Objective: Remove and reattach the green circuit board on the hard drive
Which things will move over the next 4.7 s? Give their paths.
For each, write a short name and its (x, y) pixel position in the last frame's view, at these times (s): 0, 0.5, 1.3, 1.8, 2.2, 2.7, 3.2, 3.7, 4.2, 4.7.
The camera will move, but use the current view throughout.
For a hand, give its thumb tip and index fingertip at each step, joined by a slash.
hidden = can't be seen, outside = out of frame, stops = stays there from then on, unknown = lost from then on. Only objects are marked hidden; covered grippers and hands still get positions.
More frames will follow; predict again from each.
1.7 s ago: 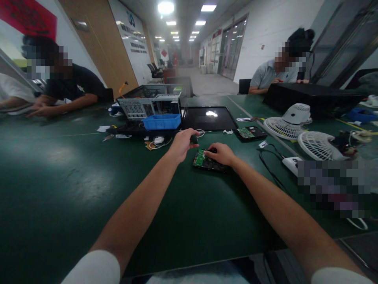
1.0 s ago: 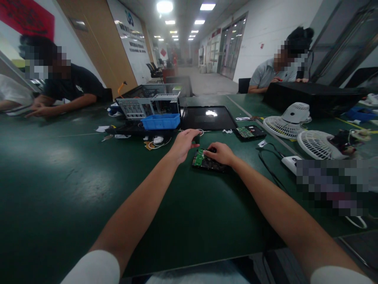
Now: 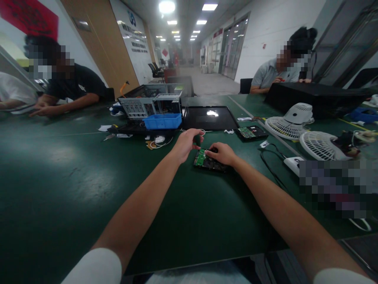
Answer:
left hand: (200, 131)/(204, 133) (202, 131)/(203, 134) (200, 131)/(204, 132) (201, 129)/(201, 132) (202, 130)/(203, 131) (199, 131)/(203, 134) (201, 130)/(201, 133) (202, 131)/(204, 133) (201, 129)/(204, 133) (198, 124)/(202, 128)
right hand: (205, 151)/(210, 151) (205, 151)/(210, 151) (205, 151)/(210, 151) (205, 151)/(210, 151) (205, 151)/(209, 151) (205, 151)/(210, 151) (205, 152)/(209, 151) (205, 152)/(209, 151) (206, 147)/(210, 153) (218, 131)/(213, 139)

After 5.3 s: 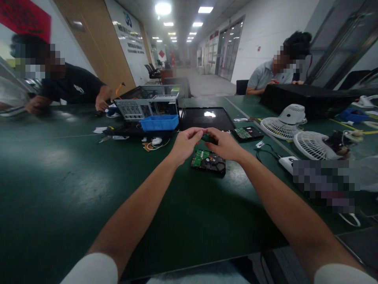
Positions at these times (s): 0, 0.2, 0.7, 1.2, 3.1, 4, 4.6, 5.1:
black hard drive: (209, 163) (209, 163) (209, 163) (208, 162) (177, 155) (85, 166) (81, 162) hidden
green circuit board: (198, 158) (198, 158) (198, 158) (198, 158) (175, 143) (88, 155) (85, 153) (117, 162)
dark green-handled screwdriver: (206, 136) (210, 136) (225, 134) (214, 154) hidden hidden (214, 151) (212, 151)
left hand: (204, 132)/(207, 133) (200, 130)/(201, 131) (193, 130)/(194, 129) (193, 132)/(193, 130) (165, 145)/(182, 145) (71, 150)/(92, 155) (81, 147)/(92, 154) unknown
right hand: (207, 144)/(202, 132) (213, 142)/(208, 138) (210, 133)/(212, 137) (209, 170)/(214, 159) (170, 151)/(188, 152) (204, 150)/(214, 154) stops

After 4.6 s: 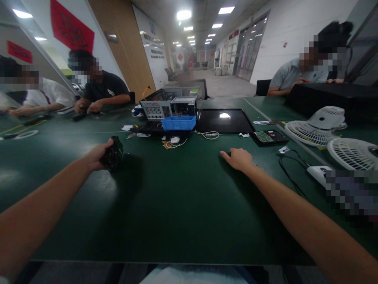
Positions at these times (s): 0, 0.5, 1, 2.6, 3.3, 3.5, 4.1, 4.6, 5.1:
black hard drive: (112, 155) hidden hidden (222, 171) stops
green circuit board: (118, 148) (142, 156) (142, 156) (142, 156) (140, 158) (134, 157) (110, 153) (128, 156) hidden
dark green-handled screwdriver: (230, 154) (229, 153) (229, 153) (237, 151) stops
right hand: (221, 152)/(230, 156) (221, 151)/(230, 156) (221, 151)/(230, 156) (227, 150)/(232, 157) stops

